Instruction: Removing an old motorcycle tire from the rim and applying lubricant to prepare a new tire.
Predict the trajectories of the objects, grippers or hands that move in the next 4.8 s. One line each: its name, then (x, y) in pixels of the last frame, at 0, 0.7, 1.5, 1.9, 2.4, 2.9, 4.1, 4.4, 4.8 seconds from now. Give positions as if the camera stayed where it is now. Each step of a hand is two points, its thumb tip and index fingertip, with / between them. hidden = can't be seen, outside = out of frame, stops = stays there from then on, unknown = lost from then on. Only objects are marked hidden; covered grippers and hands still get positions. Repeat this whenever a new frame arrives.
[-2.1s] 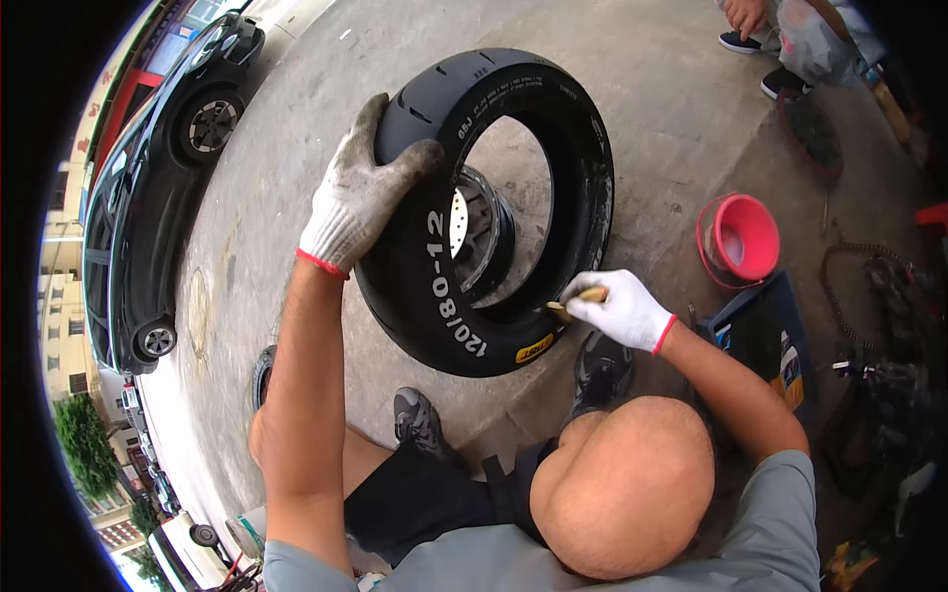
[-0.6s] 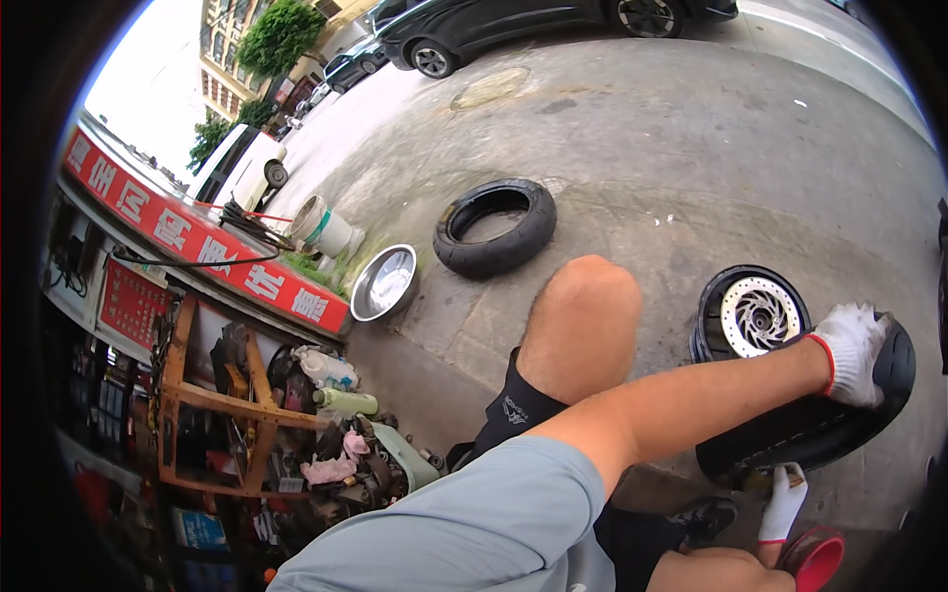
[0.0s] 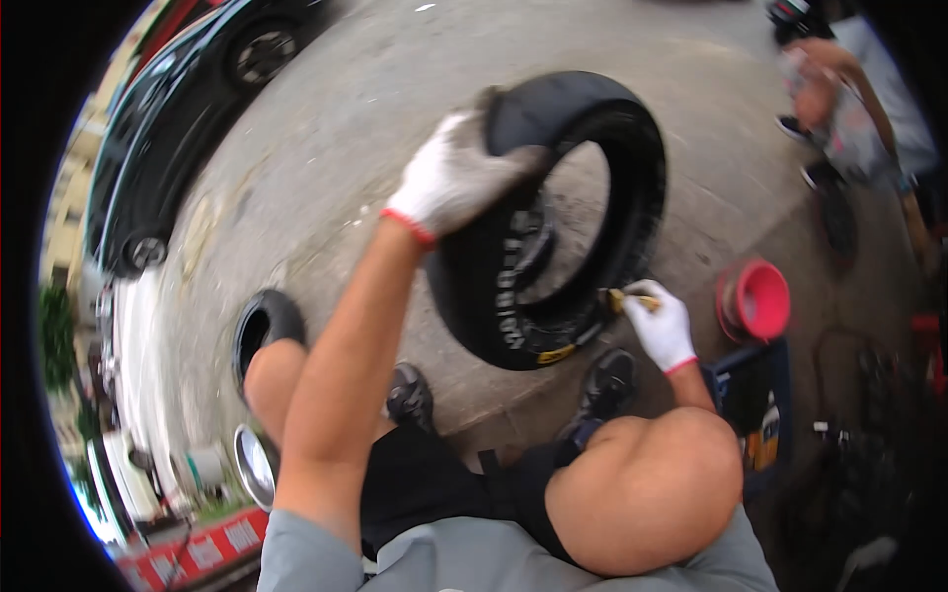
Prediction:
new black motorcycle tire with white lettering: (545, 221) (581, 218) (577, 218) (577, 220) (592, 216) (590, 213) (713, 177) (707, 159) (679, 137)
wooden-handled brush: (627, 300) (671, 173) (583, 315) (609, 323) (684, 246) (675, 188) (801, 90) (789, 80) (742, 51)
left hand: (537, 150)/(494, 95) (542, 159)/(500, 96) (538, 152)/(496, 94) (529, 150)/(490, 94) (554, 162)/(506, 92) (561, 156)/(510, 88) (718, 186)/(720, 85) (703, 137)/(715, 65) (596, 70)/(641, 29)
right hand: (630, 299)/(629, 294) (701, 186)/(692, 180) (609, 302)/(599, 303) (621, 322)/(615, 320) (692, 242)/(689, 244) (706, 205)/(694, 190) (793, 97)/(803, 85) (784, 87)/(789, 73) (743, 59)/(744, 46)

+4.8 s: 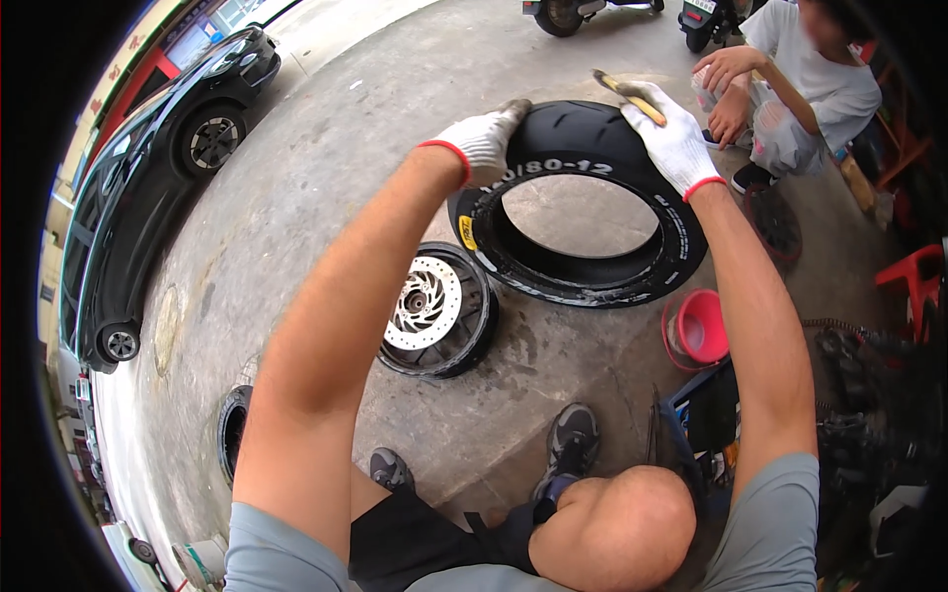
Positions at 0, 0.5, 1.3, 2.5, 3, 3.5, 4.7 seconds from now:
new black motorcycle tire with white lettering: (578, 204) (578, 209) (575, 212) (544, 220) (558, 219) (574, 210) (555, 224)
wooden-handled brush: (630, 96) (639, 88) (641, 96) (636, 101) (646, 96) (654, 92) (644, 111)
left hand: (489, 158)/(528, 102) (500, 148)/(522, 99) (482, 145)/(528, 101) (610, 197)/(595, 127) (637, 152)/(626, 117) (632, 144)/(619, 112) (625, 201)/(605, 134)

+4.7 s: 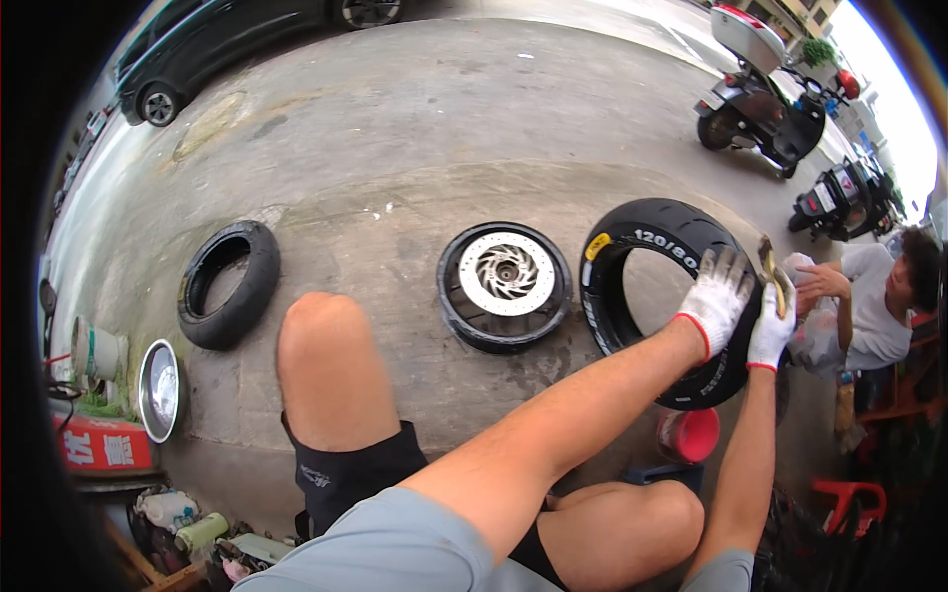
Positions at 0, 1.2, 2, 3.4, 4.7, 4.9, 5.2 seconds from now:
left hand: (728, 321)/(749, 273) (752, 306)/(760, 277) (754, 306)/(763, 277) (748, 308)/(759, 276) (734, 317)/(747, 278) (740, 343)/(760, 303) (743, 343)/(762, 302)

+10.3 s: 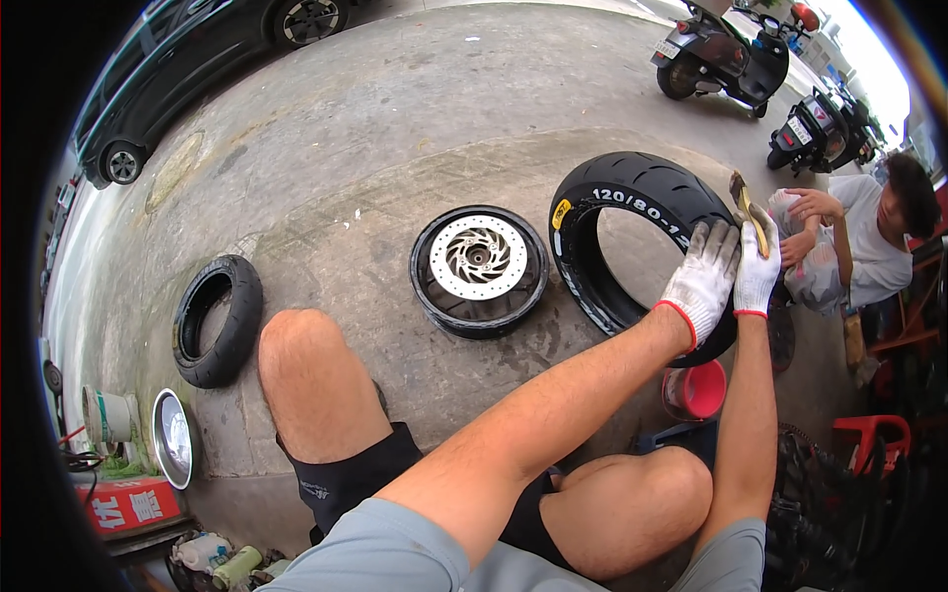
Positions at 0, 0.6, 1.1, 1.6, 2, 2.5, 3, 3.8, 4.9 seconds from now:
wooden-handled brush: (749, 212) (748, 212) (749, 213) (749, 212) (749, 212) (751, 213) (750, 213) hidden (730, 208)

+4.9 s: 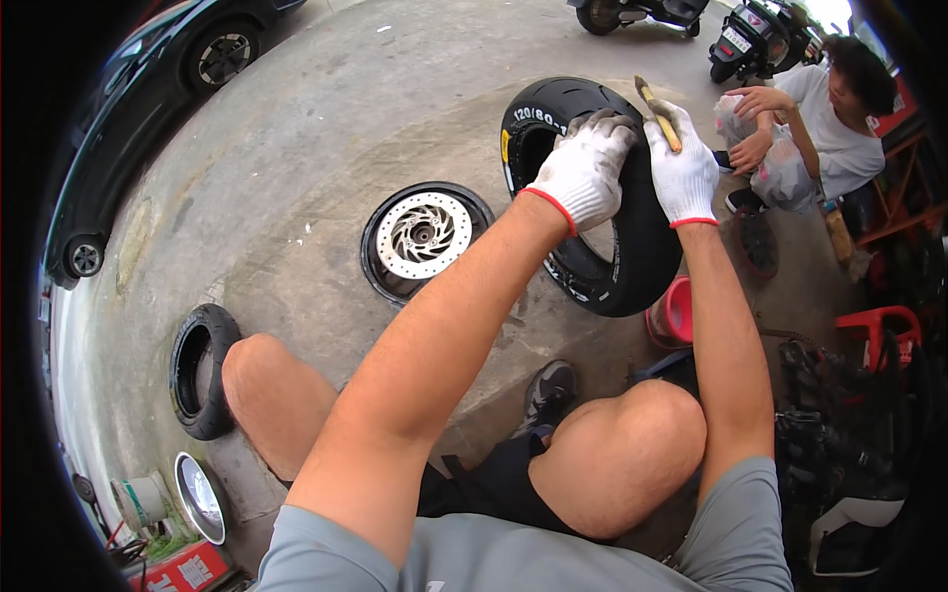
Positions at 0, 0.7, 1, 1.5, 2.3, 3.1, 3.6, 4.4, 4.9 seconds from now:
new black motorcycle tire with white lettering: (592, 197) (580, 203) (574, 197) (558, 188) hidden (558, 182) (562, 185) (559, 182) (570, 180)
wooden-handled brush: (658, 114) (718, 283) (688, 308) (704, 287) (596, 164) (599, 149) (612, 169) (573, 277) (592, 257)
left hand: (613, 169)/(635, 132) (570, 135)/(550, 97) (581, 130)/(540, 76) (533, 139)/(515, 84) unknown
right hand: (652, 123)/(662, 103) (725, 273)/(719, 277) (685, 306)/(685, 312) (724, 289)/(716, 285) (597, 175)/(594, 164) (619, 159)/(611, 152) (610, 182)/(615, 171) (571, 281)/(571, 279) (591, 256)/(593, 257)

